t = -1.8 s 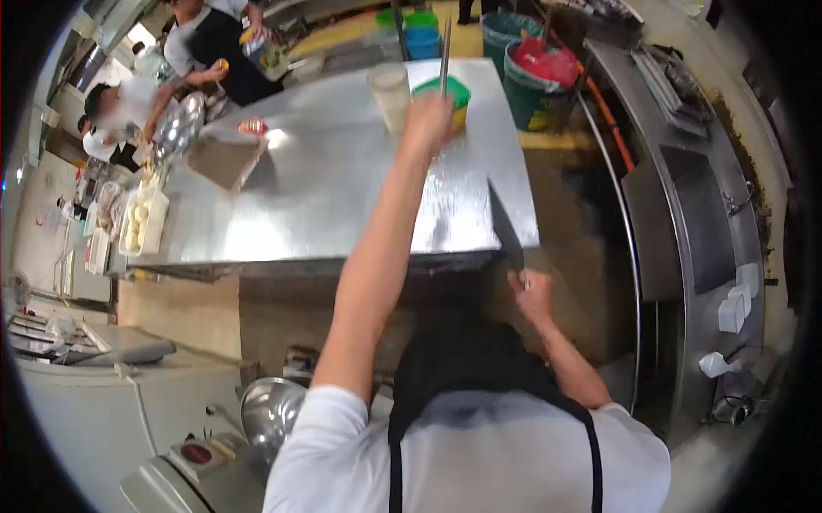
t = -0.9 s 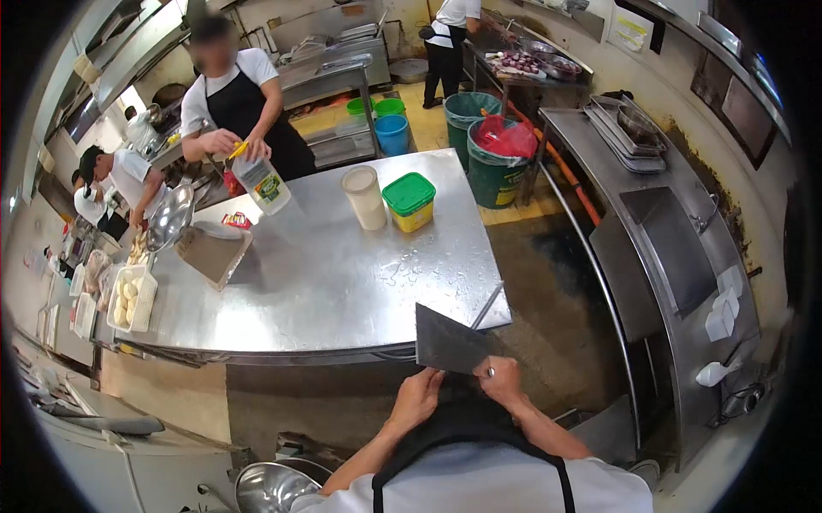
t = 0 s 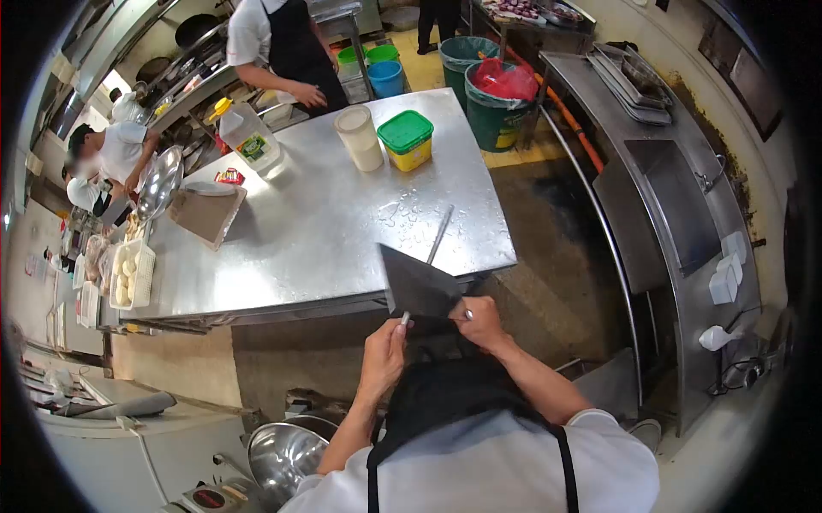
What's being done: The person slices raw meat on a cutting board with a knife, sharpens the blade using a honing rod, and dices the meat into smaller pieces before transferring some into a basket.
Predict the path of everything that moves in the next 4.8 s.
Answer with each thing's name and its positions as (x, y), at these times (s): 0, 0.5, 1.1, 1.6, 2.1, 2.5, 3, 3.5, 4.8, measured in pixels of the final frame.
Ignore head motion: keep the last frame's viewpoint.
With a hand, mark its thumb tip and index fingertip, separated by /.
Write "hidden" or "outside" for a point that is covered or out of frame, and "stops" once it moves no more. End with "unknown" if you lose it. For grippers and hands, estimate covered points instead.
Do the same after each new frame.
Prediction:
wide cleaver with light wooden handle: (417, 285) (446, 296) (443, 294) (416, 295) (438, 255) (459, 278) (470, 268) (407, 293) (413, 278)
steel honing rod: (432, 254) (384, 268) (402, 278) (445, 265) (383, 289) (358, 281) (351, 257) (453, 250) (370, 293)
left hand: (402, 325)/(410, 324) (368, 330)/(380, 327) (377, 333)/(385, 332) (399, 329)/(404, 327) (352, 314)/(356, 319) (320, 327)/(325, 328) (324, 312)/(333, 315) (394, 330)/(392, 333) (339, 332)/(346, 338)
right hand: (457, 314)/(462, 316) (474, 332)/(480, 331) (470, 333)/(476, 332) (452, 320)/(457, 321) (479, 282)/(485, 281) (484, 305)/(485, 299) (464, 296)/(473, 293) (442, 307)/(449, 308) (453, 291)/(459, 288)

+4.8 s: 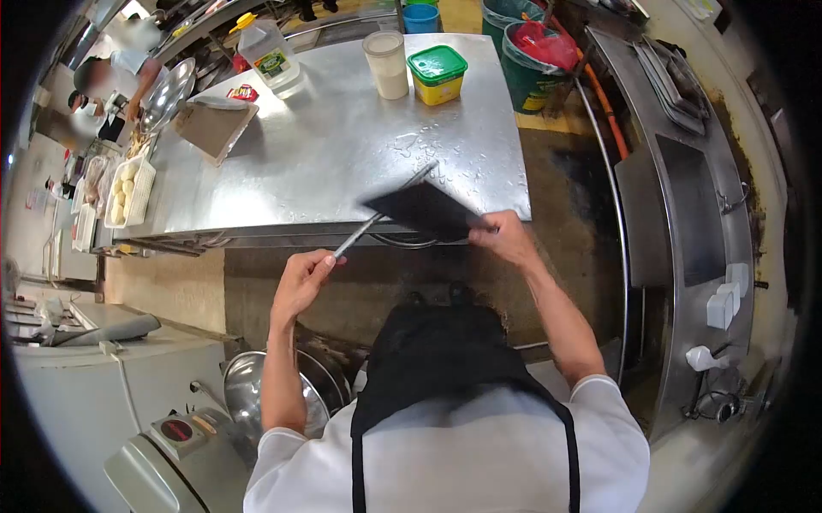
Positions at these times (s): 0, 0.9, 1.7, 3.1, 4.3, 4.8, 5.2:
wide cleaver with light wooden handle: (424, 210) (441, 196) (428, 203) (400, 264) (256, 295) (189, 309) (145, 295)
steel honing rod: (375, 218) (335, 189) (380, 187) (304, 195) (174, 286) (129, 306) (125, 310)
left hand: (335, 256)/(342, 264) (305, 251)/(315, 253) (350, 239)/(360, 246) (344, 237)/(330, 244) (208, 299)/(203, 306) (155, 307)/(155, 317) (141, 311)/(139, 313)
right hand: (465, 231)/(471, 231) (457, 242)/(465, 238) (458, 249)/(467, 250) (467, 280)/(469, 278) (299, 286)/(301, 282) (212, 292)/(216, 289) (167, 276)/(171, 274)

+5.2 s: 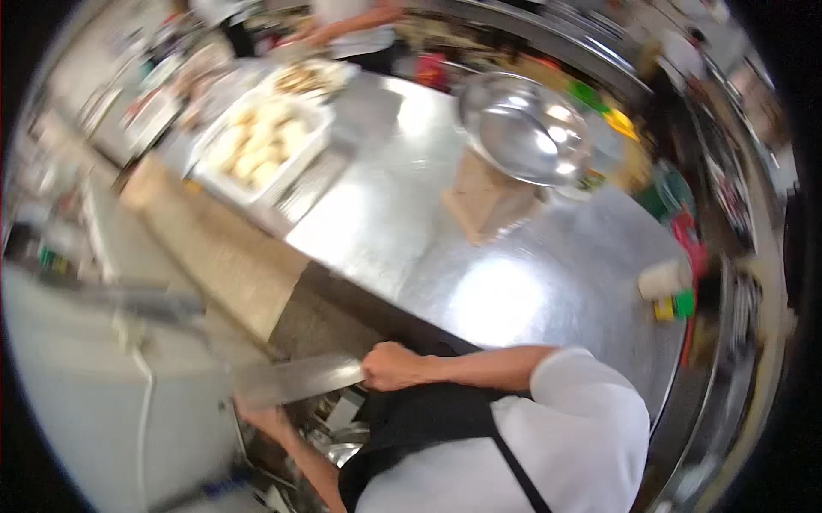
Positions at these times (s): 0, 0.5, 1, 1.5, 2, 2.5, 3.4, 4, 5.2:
wide cleaver with light wooden handle: (299, 380) (224, 297) (158, 224) (142, 175) (128, 164) (121, 158) (123, 124) (131, 113) (126, 113)
steel honing rod: (221, 359) (185, 288) (130, 202) (130, 150) (110, 152) (105, 144) (115, 125) (135, 128) (132, 130)
left hand: (262, 383)/(248, 375) (209, 304)/(202, 299) (147, 236)/(146, 236) (136, 184)/(135, 183) (115, 161)/(114, 166) (107, 151)/(107, 156) (105, 138)/(107, 141) (127, 135)/(131, 129) (128, 112)/(131, 110)
right hand: (371, 381)/(373, 376) (274, 310)/(276, 309) (186, 245)/(195, 247) (157, 194)/(164, 196) (128, 178)/(134, 180) (115, 165)/(121, 167) (113, 141)/(114, 146) (118, 128)/(118, 133) (117, 125)/(116, 130)

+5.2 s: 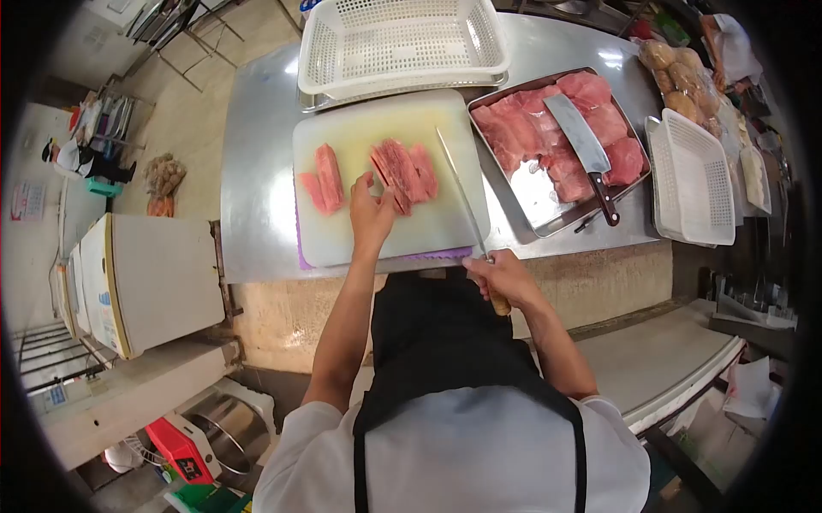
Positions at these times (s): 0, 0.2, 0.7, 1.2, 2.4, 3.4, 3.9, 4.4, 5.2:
wide cleaver with light wooden handle: (461, 190) (459, 185) (463, 185) (471, 183) (480, 196) (430, 177) (417, 160) (413, 162) (406, 166)
bunch of raw meat strips: (392, 176) (389, 173) (384, 169) (382, 170) (349, 157) stops
left hand: (389, 188)/(372, 176) (393, 184)/(373, 159) (398, 182)/(372, 154) (393, 175)/(372, 147) (397, 173)/(416, 164) (406, 183)/(413, 167) (409, 182)/(412, 173) (410, 179)/(412, 170) (407, 186)/(408, 179)
right hand: (464, 260)/(478, 279) (466, 245)/(473, 266) (471, 248)/(483, 260) (487, 246)/(494, 250) (491, 266)/(489, 258) (471, 242)/(478, 235) (447, 214)/(463, 219) (445, 216)/(456, 215) (440, 224)/(455, 218)

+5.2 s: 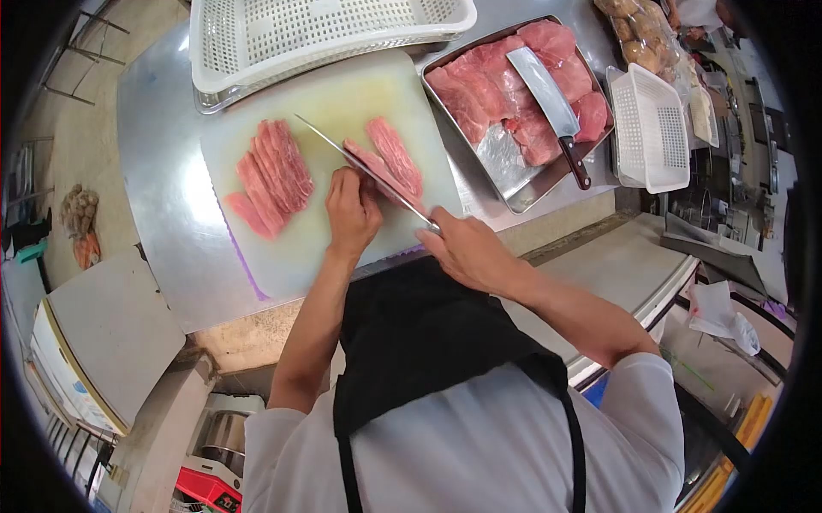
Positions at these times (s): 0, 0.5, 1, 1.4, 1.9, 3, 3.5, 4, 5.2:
wide cleaver with light wooden handle: (363, 168) (438, 117) (454, 149) (426, 157) (409, 159) (386, 145) (387, 155) (383, 149) (378, 162)
slab of raw meat: (388, 165) (397, 162) (399, 164) (389, 185) (388, 179) (391, 178) (387, 179) stops
left hand: (364, 187)/(365, 179) (404, 166)/(357, 137) (393, 184)/(402, 134) (393, 203)/(387, 160) (390, 173)/(386, 157) (385, 177)/(381, 159) (377, 182)/(376, 166) (379, 181)/(376, 164) (368, 182)/(366, 170)
right hand: (422, 238)/(434, 223) (487, 207)/(492, 200) (480, 218)/(487, 206) (469, 223)/(465, 224) (460, 225)/(459, 216) (431, 209)/(439, 211) (432, 227)/(438, 225) (418, 220)/(424, 215) (421, 239)/(428, 237)

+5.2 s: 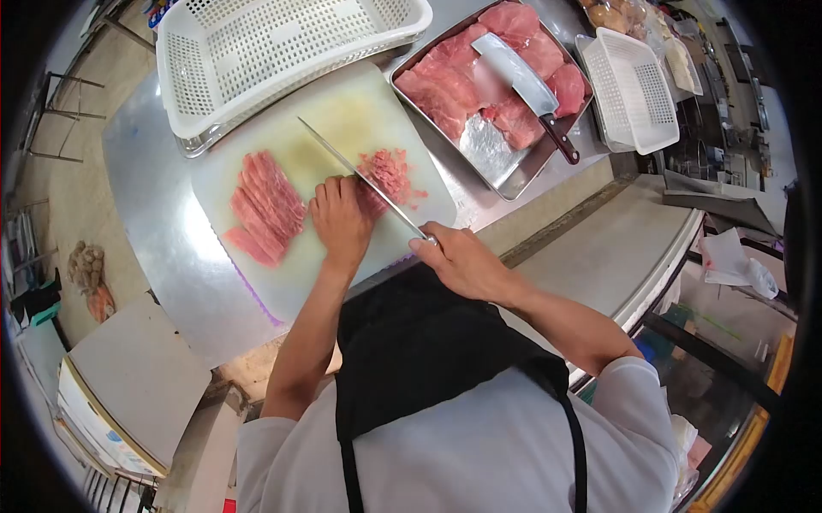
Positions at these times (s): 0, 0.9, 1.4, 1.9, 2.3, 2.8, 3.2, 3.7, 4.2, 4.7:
wide cleaver with light wooden handle: (361, 176) (354, 185) (357, 188) (337, 181) (344, 180) (367, 193) (323, 157) (317, 165) (326, 175) (318, 168)
slab of raw meat: (372, 192) (367, 200) (367, 205) (358, 214) (351, 220) (353, 196) (357, 191) (353, 189) (353, 198) (352, 200)
left hand: (357, 196)/(353, 185) (352, 196)/(347, 188) (350, 201)/(347, 190) (346, 205)/(342, 194) (362, 230)/(338, 198) (346, 199)/(334, 178) (343, 187)/(337, 175) (337, 196)/(334, 181) (334, 204)/(333, 186) (334, 210)/(332, 189)
right hand: (415, 244)/(423, 239) (408, 249)/(420, 253) (396, 252)/(413, 262) (379, 248)/(394, 250) (390, 245)/(401, 248) (432, 259)/(434, 250) (375, 211)/(391, 211) (366, 222)/(378, 213) (364, 235)/(376, 222) (359, 233)/(376, 237)

